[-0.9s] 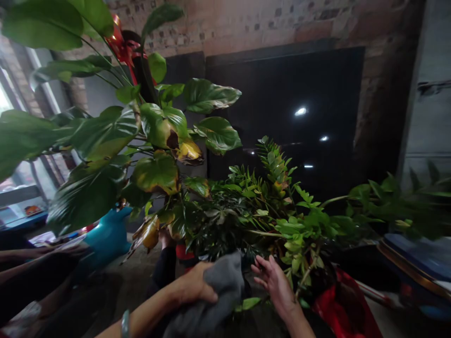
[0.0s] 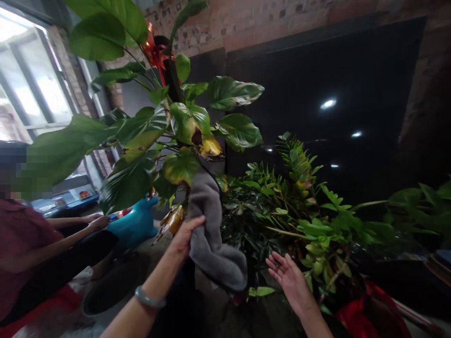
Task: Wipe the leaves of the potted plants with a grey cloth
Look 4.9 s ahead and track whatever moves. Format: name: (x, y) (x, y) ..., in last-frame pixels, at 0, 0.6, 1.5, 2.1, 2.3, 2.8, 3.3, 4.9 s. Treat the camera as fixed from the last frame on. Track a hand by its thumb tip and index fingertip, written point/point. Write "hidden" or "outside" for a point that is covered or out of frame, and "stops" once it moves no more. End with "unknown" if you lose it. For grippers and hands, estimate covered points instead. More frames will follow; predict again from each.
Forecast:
grey cloth: (211, 235) (218, 269) (203, 270) (233, 270) (244, 270) (249, 250) (254, 238) (232, 279)
left hand: (208, 225)/(209, 219) (217, 262)/(219, 253) (198, 263)/(205, 251) unknown
right hand: (287, 254)/(274, 255) (284, 256)/(273, 255) (283, 259)/(272, 257) (287, 257)/(274, 256) (292, 255)/(278, 256) (292, 254)/(278, 255) (292, 253)/(276, 256) (322, 237)/(335, 250)

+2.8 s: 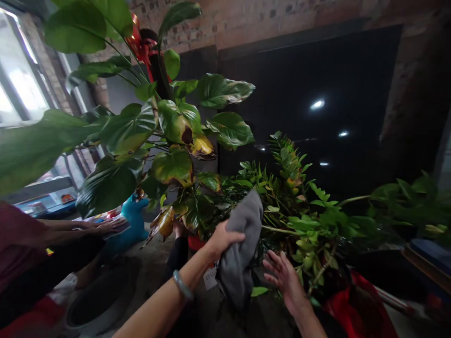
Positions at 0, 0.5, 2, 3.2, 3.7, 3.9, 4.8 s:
grey cloth: (240, 249) (245, 236) (223, 280) (276, 281) (272, 271) (263, 229) (254, 280)
left hand: (244, 242)/(243, 230) (244, 231)/(242, 221) (222, 280)/(229, 264) (268, 286)/(273, 268) (273, 264)/(274, 254) (267, 213)/(263, 206) (264, 268)/(267, 254)
right hand: (282, 251)/(269, 252) (282, 249)/(267, 253) (310, 232)/(322, 244) (305, 248)/(302, 250) (306, 247)/(305, 257) (308, 246)/(302, 248) (304, 252)/(306, 260)

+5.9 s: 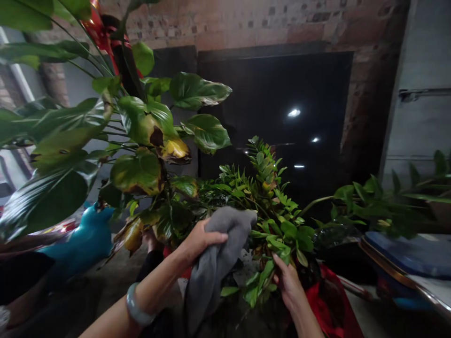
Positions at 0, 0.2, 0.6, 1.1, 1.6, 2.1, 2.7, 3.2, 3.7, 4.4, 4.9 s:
grey cloth: (215, 263) (237, 261) (225, 247) (232, 249) (227, 262) (223, 266) (216, 261) (209, 272) (198, 300) (201, 248) (180, 240)
left hand: (228, 239)/(228, 228) (238, 252)/(237, 239) (229, 234)/(228, 224) (230, 232)/(231, 222) (227, 247)/(233, 232) (226, 242)/(230, 233) (215, 242)/(222, 228) (210, 264)/(215, 245) (192, 285)/(196, 258) (195, 237)/(197, 226) (173, 232)/(173, 224)

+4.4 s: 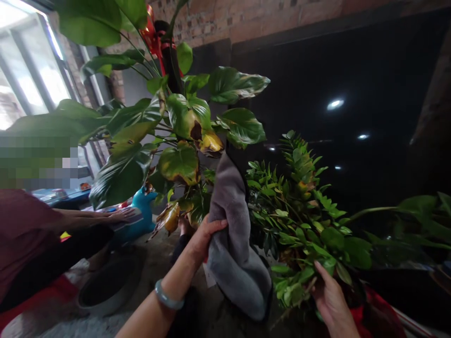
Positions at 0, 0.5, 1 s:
grey cloth: (234, 239) (214, 228) (201, 262)
left hand: (229, 228)/(230, 218) (209, 220)/(208, 212) (197, 240)/(203, 229)

